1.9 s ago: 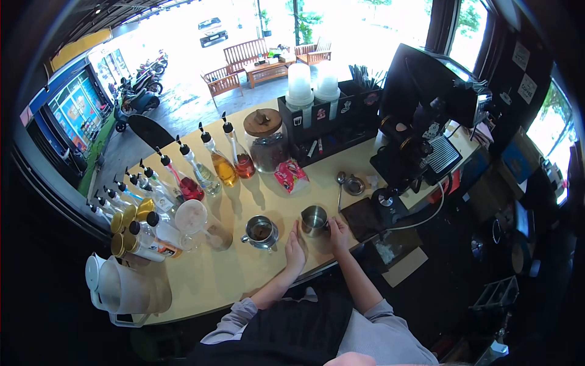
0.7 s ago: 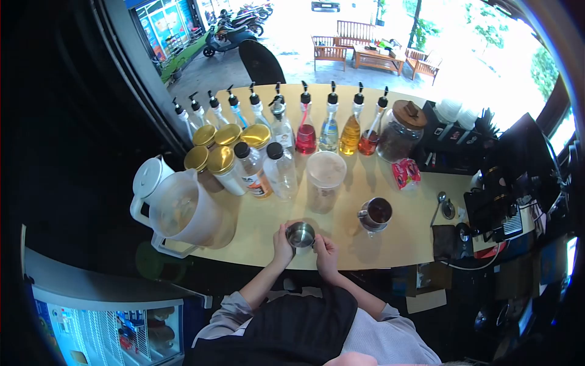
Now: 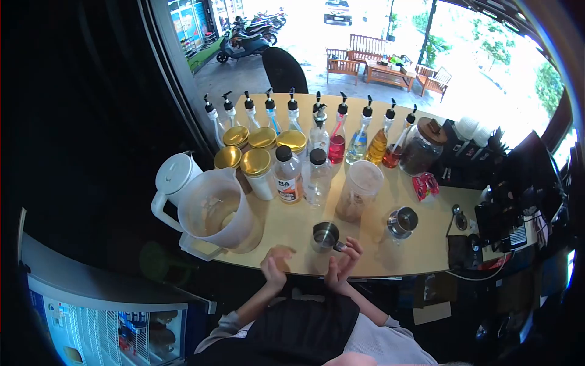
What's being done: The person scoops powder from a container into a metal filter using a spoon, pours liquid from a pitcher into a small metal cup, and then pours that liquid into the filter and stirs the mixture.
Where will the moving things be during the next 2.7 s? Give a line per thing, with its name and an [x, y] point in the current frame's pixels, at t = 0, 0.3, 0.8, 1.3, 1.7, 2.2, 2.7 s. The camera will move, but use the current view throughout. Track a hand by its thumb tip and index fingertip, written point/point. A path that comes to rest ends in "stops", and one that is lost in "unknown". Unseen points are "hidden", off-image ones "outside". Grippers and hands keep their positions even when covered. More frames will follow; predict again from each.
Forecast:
large translucent plastic pitcher: [218, 210] [218, 210] [219, 212] [221, 229] [225, 235] [242, 236] [259, 236]
left hand: [270, 255]/[287, 254] [209, 277]/[206, 264] [207, 240]/[209, 238] [204, 225]/[205, 213] [210, 232]/[209, 220] [211, 230]/[209, 223] [209, 228]/[214, 222]
right hand: [332, 255]/[344, 246] [284, 244]/[288, 227] [250, 196]/[239, 191] [246, 261]/[263, 224] [243, 271]/[261, 221] [250, 276]/[264, 228] [261, 271]/[275, 228]

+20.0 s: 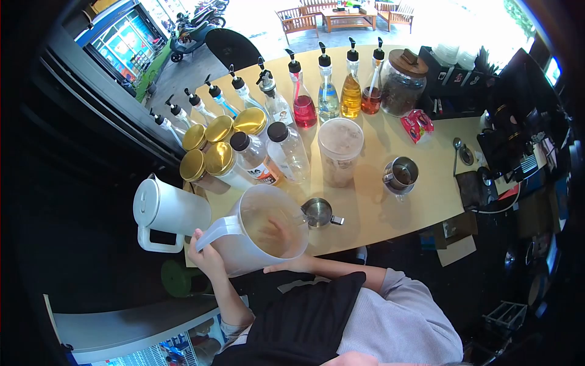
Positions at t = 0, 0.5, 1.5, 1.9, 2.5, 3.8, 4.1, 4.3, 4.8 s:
right hand: [267, 270]/[259, 252] [267, 270]/[268, 223] [268, 266]/[261, 242] unknown

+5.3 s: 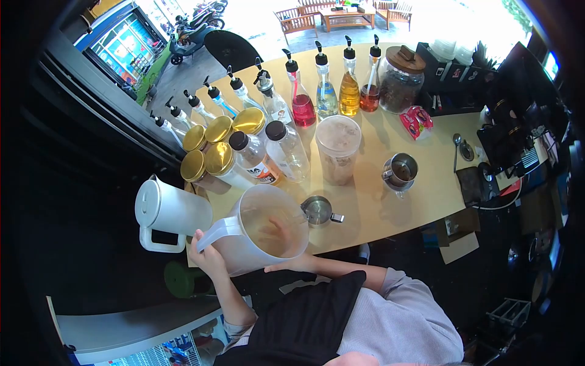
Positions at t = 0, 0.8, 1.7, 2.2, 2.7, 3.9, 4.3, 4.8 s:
small steel pouring cup with handle: [316, 210] [316, 210] [316, 210] [316, 210] [316, 212] [401, 216] [429, 198] [439, 167]
large translucent plastic pitcher: [261, 230] [254, 227] [205, 241] [211, 244] stops
left hand: [197, 228]/[209, 233] [191, 229]/[204, 238] [206, 252]/[199, 245] [271, 263]/[288, 267] [285, 212]/[300, 202] [364, 207]/[379, 202] [358, 188]/[370, 182] [361, 165]/[376, 161]

